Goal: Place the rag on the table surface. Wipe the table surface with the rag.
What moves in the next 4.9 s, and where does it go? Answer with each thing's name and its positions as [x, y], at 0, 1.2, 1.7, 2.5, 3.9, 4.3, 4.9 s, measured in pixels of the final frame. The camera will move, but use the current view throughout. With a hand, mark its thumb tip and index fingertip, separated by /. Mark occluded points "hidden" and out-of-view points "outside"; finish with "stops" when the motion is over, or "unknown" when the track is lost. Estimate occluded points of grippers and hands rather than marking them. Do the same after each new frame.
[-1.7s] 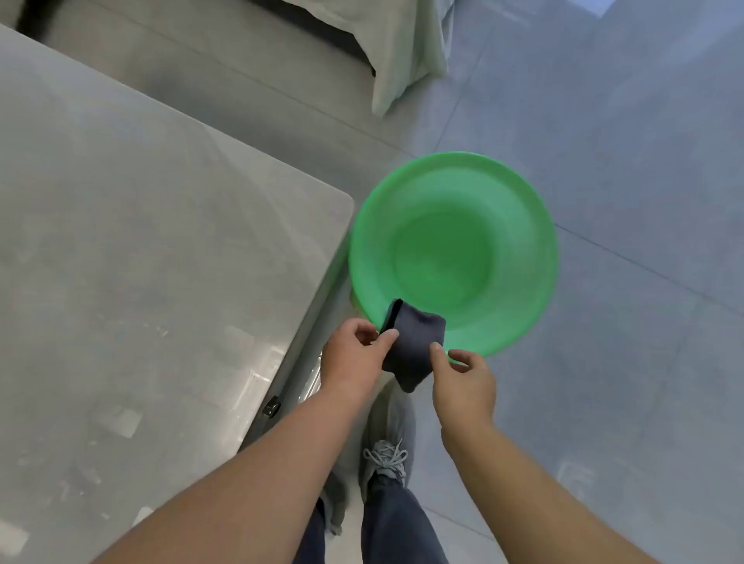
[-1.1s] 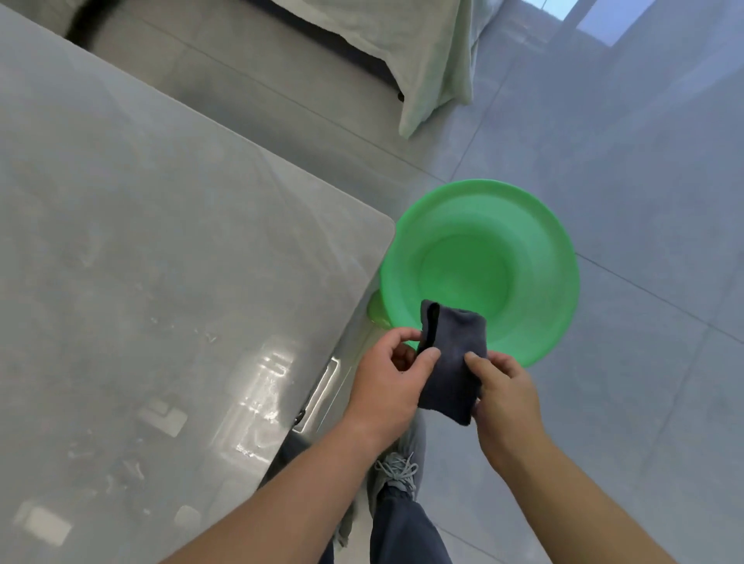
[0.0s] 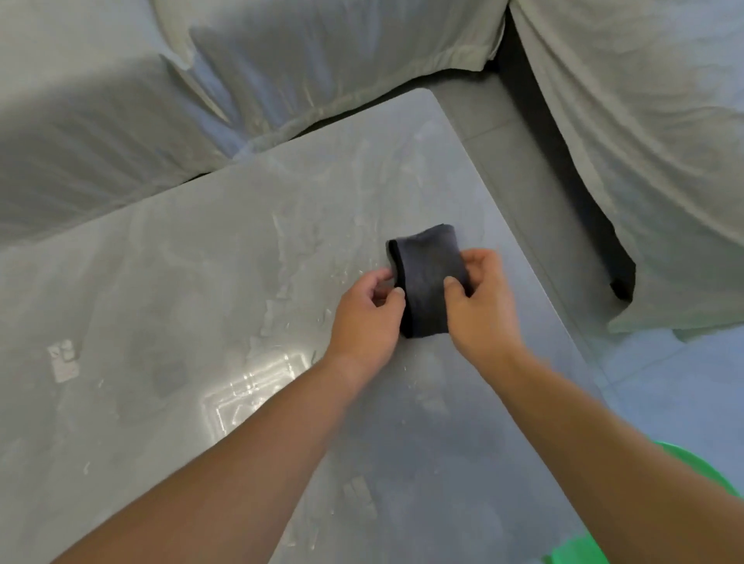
dark gray folded rag: [428, 280] [376, 174] [389, 164] [415, 240] [459, 274] [442, 337] [505, 329]
left hand: [396, 287]/[397, 266] [335, 231]/[286, 201] [365, 261]/[289, 199] [336, 239]/[290, 208] [373, 332]/[323, 293] [360, 357]/[330, 311] [397, 443]/[364, 383]
right hand: [451, 277]/[456, 258] [367, 202]/[352, 165] [379, 186]/[366, 150] [409, 266]/[391, 232] [446, 296]/[438, 256] [435, 366]/[417, 325] [485, 350]/[484, 303]

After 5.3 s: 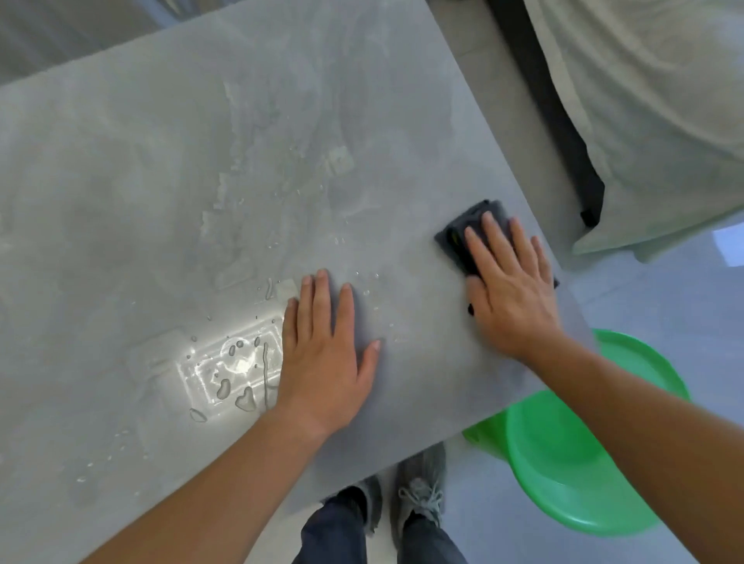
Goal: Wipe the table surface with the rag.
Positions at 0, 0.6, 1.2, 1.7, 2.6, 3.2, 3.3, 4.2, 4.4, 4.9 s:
dark gray folded rag: [489, 252] [494, 251] [483, 360] [385, 357] [338, 240] [335, 143] [314, 155] [297, 54] [278, 117] [263, 92]
left hand: [375, 334]/[341, 282] [398, 356]/[360, 310] [391, 357]/[360, 311] [284, 317]/[263, 280] [247, 272]/[224, 225] [235, 253]/[218, 227] [233, 242]/[215, 222] [218, 159]/[186, 125] [218, 154]/[185, 122] [211, 155]/[183, 123]
right hand: [474, 276]/[470, 231] [474, 275]/[475, 227] [464, 389]/[458, 340] [369, 385]/[357, 342] [323, 261]/[314, 220] [312, 154]/[317, 112] [296, 179]/[293, 135] [273, 76]/[270, 36] [275, 148]/[252, 119] [259, 122]/[236, 95]

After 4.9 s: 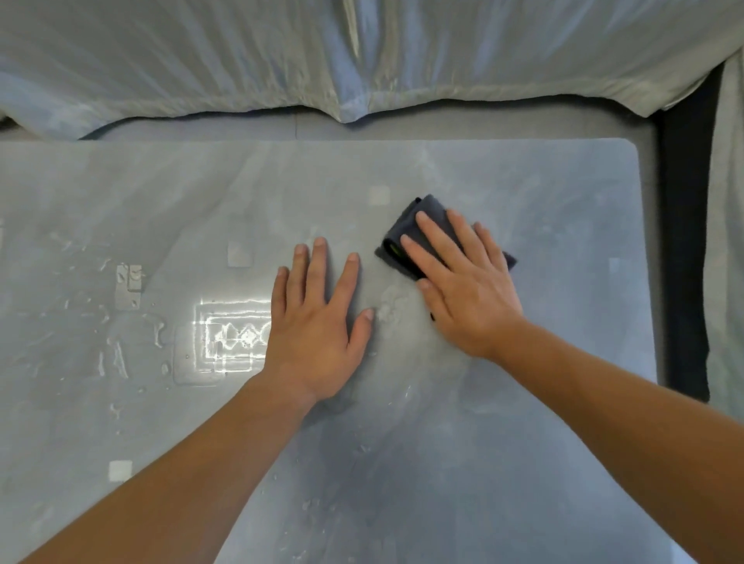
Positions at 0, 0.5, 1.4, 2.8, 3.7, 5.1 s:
dark gray folded rag: [439, 251] [421, 191] [408, 295] [400, 451] outside outside
left hand: [367, 307]/[349, 252] [352, 309]/[329, 260] [307, 355]/[295, 297] [272, 524]/[270, 455] outside/[254, 524] [171, 557]/[185, 494]
right hand: [424, 280]/[409, 237] [402, 212]/[395, 169] [394, 319]/[385, 272] [380, 473]/[381, 421] outside/[351, 544] outside/[245, 551]

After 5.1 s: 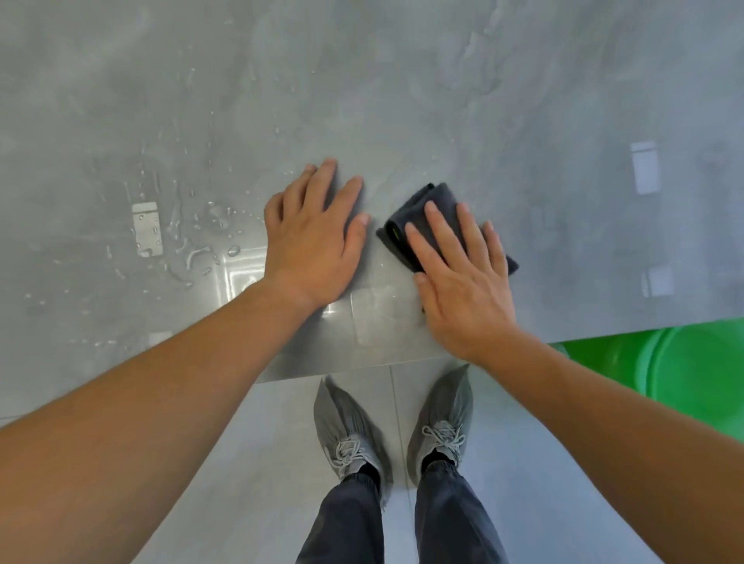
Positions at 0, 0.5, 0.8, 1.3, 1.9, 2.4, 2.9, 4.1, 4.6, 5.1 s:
dark gray folded rag: [441, 241] [449, 166] [424, 152] [441, 91] outside outside outside outside [374, 11] [412, 49]
left hand: [359, 213]/[353, 179] [344, 206]/[345, 185] [343, 159]/[337, 123] [338, 121]/[328, 108] [338, 21]/outside outside [280, 44]/[266, 16] [260, 60]/[243, 17] [259, 112]/[252, 88] [271, 143]/[265, 108]
right hand: [421, 275]/[415, 227] [429, 193]/[426, 146] [402, 181]/[401, 132] [420, 120]/[419, 73] [422, 17]/outside outside outside [339, 19]/outside [359, 40]/outside [387, 74]/[401, 24]

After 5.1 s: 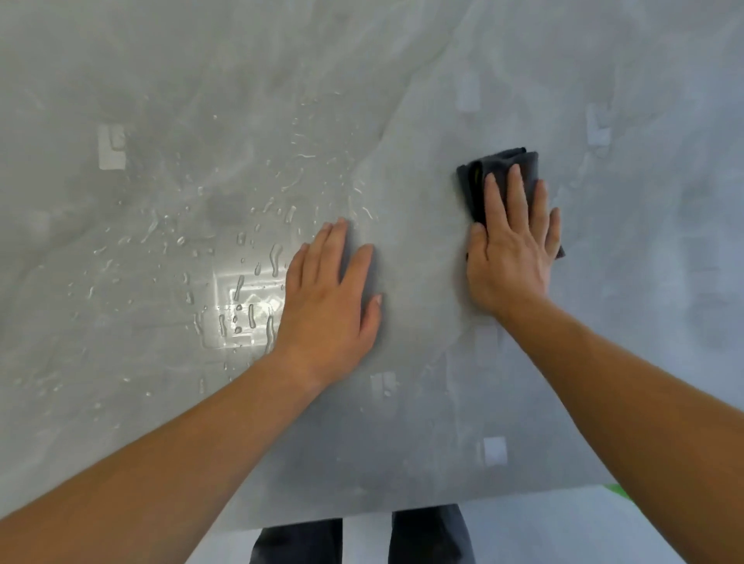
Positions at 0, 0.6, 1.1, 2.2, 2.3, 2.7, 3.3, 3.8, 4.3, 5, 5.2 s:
dark gray folded rag: [507, 203] [471, 295] [454, 380] [362, 399] [378, 353] [374, 322] [372, 258] [361, 195] [332, 175] [360, 38] [282, 69]
left hand: [373, 294]/[363, 251] [374, 374]/[366, 327] [358, 429]/[348, 380] [278, 423]/[260, 363] [269, 403]/[249, 344] [260, 390]/[249, 332] [246, 351]/[241, 321] [240, 237]/[222, 190] [236, 217]/[229, 203] [221, 159]/[214, 126] [219, 159]/[211, 124]
right hand: [480, 222]/[495, 175] [447, 319]/[453, 272] [433, 409]/[436, 360] [342, 423]/[339, 375] [356, 373]/[364, 325] [353, 344]/[354, 294] [348, 277]/[355, 230] [336, 220]/[341, 172] [315, 206]/[311, 160] [339, 55]/[352, 12] [266, 106]/[263, 59]

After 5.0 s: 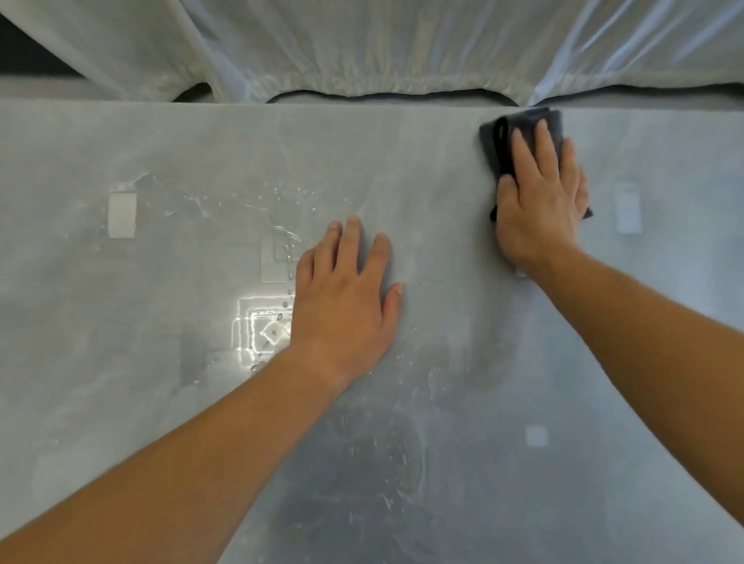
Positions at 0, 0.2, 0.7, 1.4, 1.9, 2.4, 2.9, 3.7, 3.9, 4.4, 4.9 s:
dark gray folded rag: [530, 162] [454, 190] [420, 195] [490, 194] [472, 255] [471, 322] [442, 400] [446, 466] [408, 539] outside outside
left hand: [392, 281]/[377, 240] [392, 282]/[374, 237] [394, 281]/[372, 237] [375, 347]/[353, 297] [373, 351]/[352, 299] [365, 429]/[345, 371] [358, 442]/[340, 375] [320, 540]/[312, 470] [313, 552]/[304, 482] outside/[303, 511] outside/[281, 524]
right hand: [508, 177]/[519, 133] [434, 225]/[430, 176] [404, 231]/[392, 187] [472, 212]/[477, 168] [460, 281]/[455, 230] [449, 348]/[452, 296] [420, 432]/[413, 381] [416, 488]/[426, 432] outside/[385, 516] outside/[391, 550] outside

